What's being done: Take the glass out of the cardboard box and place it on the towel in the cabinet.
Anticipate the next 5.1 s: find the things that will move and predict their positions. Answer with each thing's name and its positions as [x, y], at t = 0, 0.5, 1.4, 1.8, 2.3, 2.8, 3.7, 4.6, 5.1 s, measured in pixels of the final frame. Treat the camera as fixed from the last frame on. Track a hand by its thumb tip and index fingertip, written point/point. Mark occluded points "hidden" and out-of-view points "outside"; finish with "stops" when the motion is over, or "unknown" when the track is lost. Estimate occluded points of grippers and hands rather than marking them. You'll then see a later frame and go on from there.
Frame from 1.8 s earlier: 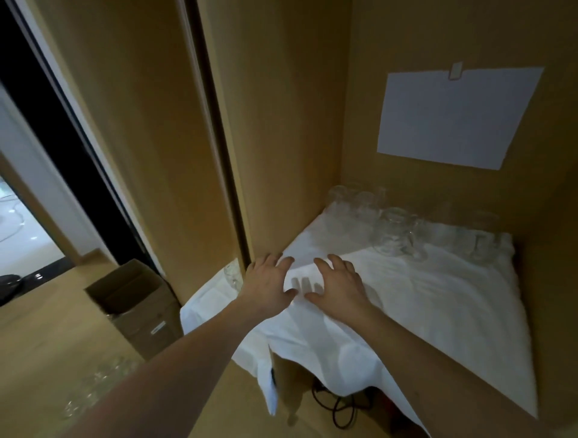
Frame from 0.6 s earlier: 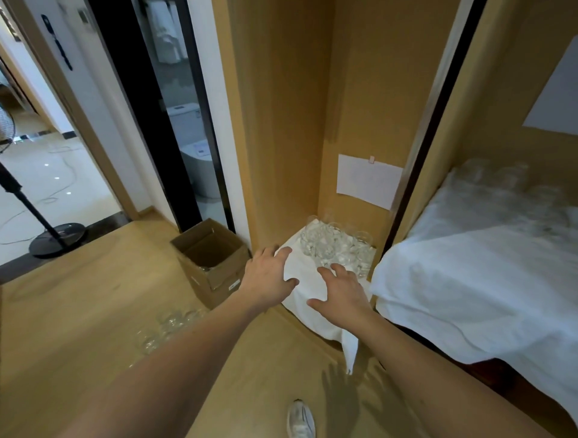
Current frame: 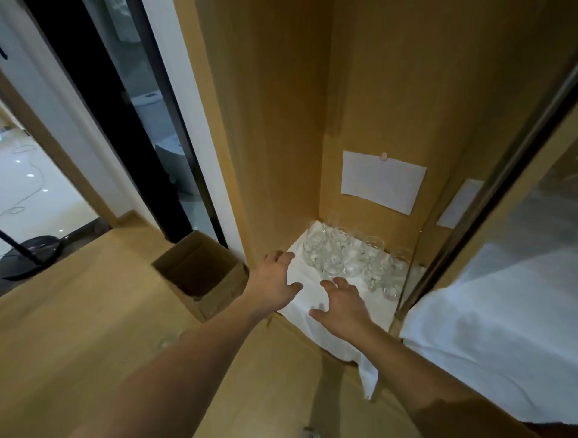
dimpled glass mug: [313, 254] [313, 254] [313, 254] [313, 254] [313, 254] [309, 253] [299, 194] [262, 178] [394, 286]
dimpled glass mug with red label: [332, 265] [332, 265] [332, 265] [332, 265] [332, 265] [333, 264] [337, 212] [350, 209] [555, 374]
left hand: [303, 280]/[292, 253] [293, 266]/[289, 244] [305, 247]/[301, 237] [316, 251]/[308, 247] [313, 260]/[305, 239] [314, 258]/[307, 241] [303, 201]/[294, 180] [255, 166]/[261, 121] [468, 324]/[397, 199]
right hand: [309, 307]/[323, 279] [300, 281]/[318, 266] [309, 264]/[328, 260] [325, 267]/[339, 270] [324, 279]/[333, 286] [327, 278]/[327, 286] [334, 221]/[333, 228] [345, 213]/[360, 226] outside

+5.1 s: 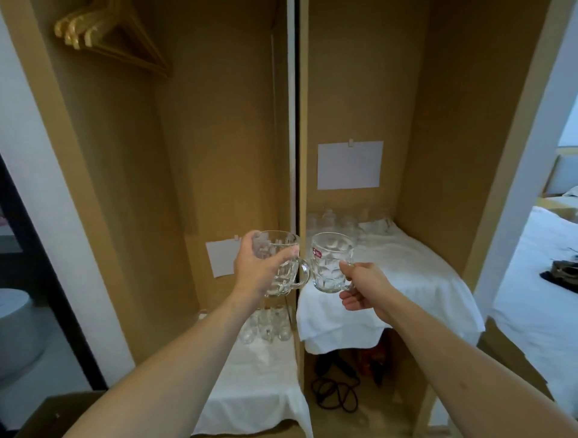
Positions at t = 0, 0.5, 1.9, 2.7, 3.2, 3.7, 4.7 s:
dimpled glass mug: [277, 263] [345, 256] [370, 243] [374, 250] [376, 244] [367, 238] [367, 236]
dimpled glass mug with red label: [331, 262] [388, 261] [398, 244] [392, 249] [392, 240] [384, 226] [372, 227]
left hand: [297, 245]/[263, 228] [368, 241]/[332, 224] [385, 241]/[359, 230] [388, 254]/[361, 242] [390, 242]/[362, 236] [377, 237]/[357, 227] [376, 236]/[358, 228]
right hand: [338, 261]/[340, 277] [398, 259]/[404, 276] [400, 246]/[402, 258] [401, 259]/[400, 246] [393, 250]/[394, 239] [380, 234]/[384, 212] [376, 234]/[380, 216]

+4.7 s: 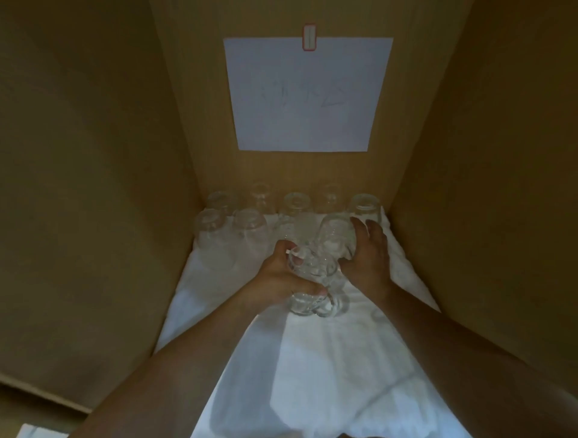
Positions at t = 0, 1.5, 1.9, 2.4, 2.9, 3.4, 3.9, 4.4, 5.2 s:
dimpled glass mug: [312, 280] [368, 264] [389, 264] [367, 250] [364, 249] [358, 250] [363, 244] [374, 248] [374, 248]
left hand: [324, 294]/[300, 252] [360, 296]/[352, 238] [347, 237]/[350, 212] [371, 211]/[384, 193] [377, 213]/[381, 200] [379, 213]/[380, 197] [367, 219]/[353, 198] [332, 307]/[306, 268] outside
right hand: [340, 259]/[355, 220] [414, 261]/[408, 249] [378, 274]/[396, 236] [366, 263]/[382, 224] [360, 255]/[376, 220] [351, 255]/[370, 219] [364, 264]/[380, 220] [366, 348]/[370, 285] outside

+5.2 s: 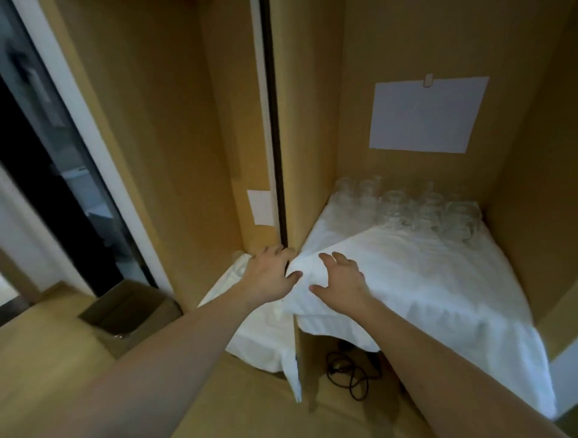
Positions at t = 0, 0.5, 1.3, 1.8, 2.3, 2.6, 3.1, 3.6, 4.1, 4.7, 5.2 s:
tall clear drinking glass: hidden hidden [256, 273] [256, 273] [256, 273] [256, 273] [256, 273] [253, 276] [241, 259] [223, 211] [201, 177]
tall clear drinking glass: hidden hidden [271, 275] [271, 275] [271, 275] [271, 275] [271, 275] [268, 278] [262, 266] [252, 221] [225, 182]
left hand: [301, 270]/[292, 250] [202, 294]/[200, 269] [193, 270]/[189, 258] [215, 260]/[212, 247] [231, 259]/[229, 249] [238, 259]/[234, 250] [252, 269]/[249, 255] [251, 273]/[253, 262] [240, 257]/[240, 246] [221, 202]/[213, 193] [188, 149]/[192, 155]
right hand: [310, 283]/[322, 252] [215, 317]/[233, 284] [203, 284]/[217, 265] [226, 271]/[238, 260] [237, 273]/[253, 266] [245, 273]/[262, 269] [258, 273]/[277, 264] [260, 279]/[273, 270] [250, 264]/[266, 258] [237, 214]/[255, 206] [211, 158]/[230, 158]

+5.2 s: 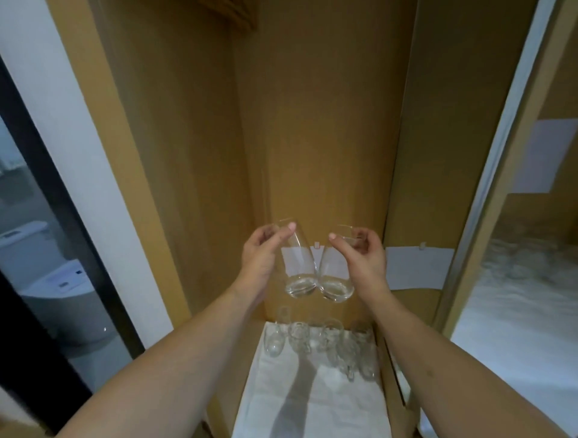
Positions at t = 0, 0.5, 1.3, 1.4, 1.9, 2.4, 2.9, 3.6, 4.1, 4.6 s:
tall clear drinking glass: [295, 259] [296, 269] [479, 354] [519, 370] outside outside [542, 316] [488, 302] [466, 305] [465, 302]
tall clear drinking glass: [339, 265] [363, 282] outside outside outside outside outside [545, 307] [527, 311] [527, 309]
left hand: [295, 227]/[285, 232] [298, 218]/[296, 229] [546, 295]/[500, 300] outside/[543, 310] outside outside outside/[536, 276] [536, 290]/[486, 275] [522, 327]/[475, 297] [519, 323]/[471, 301]
right hand: [329, 236]/[348, 232] [353, 233]/[372, 235] outside outside outside outside outside [536, 309]/[555, 281] [536, 335]/[544, 310] [546, 336]/[546, 312]

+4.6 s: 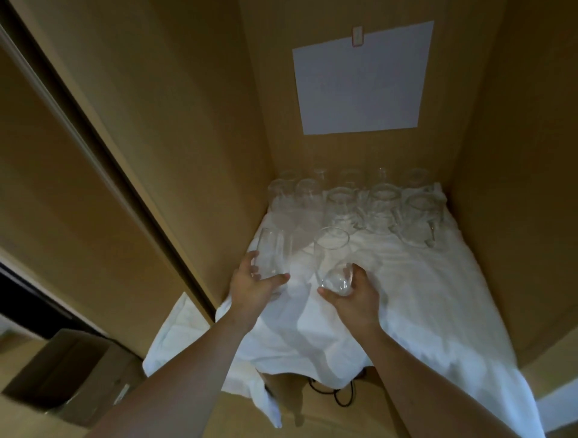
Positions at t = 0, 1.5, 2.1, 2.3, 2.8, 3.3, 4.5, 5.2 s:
tall clear drinking glass: [273, 256] [276, 215] [279, 211] [279, 208] [275, 201] [272, 211] [272, 225] [272, 225]
tall clear drinking glass: [335, 262] [344, 224] [310, 216] [311, 214] [307, 218] [304, 219] [303, 224] [303, 224]
left hand: [288, 277]/[261, 255] [274, 228]/[280, 203] [285, 225]/[288, 199] [287, 223]/[288, 195] [275, 218]/[284, 195] [281, 226]/[280, 193] [254, 283]/[240, 243] [118, 337]/[107, 298]
right hand: [319, 289]/[346, 265] [313, 239]/[333, 203] [296, 220]/[310, 190] [296, 221]/[309, 190] [295, 223]/[308, 191] [292, 229]/[309, 190] [266, 296]/[279, 244] [125, 354]/[146, 302]

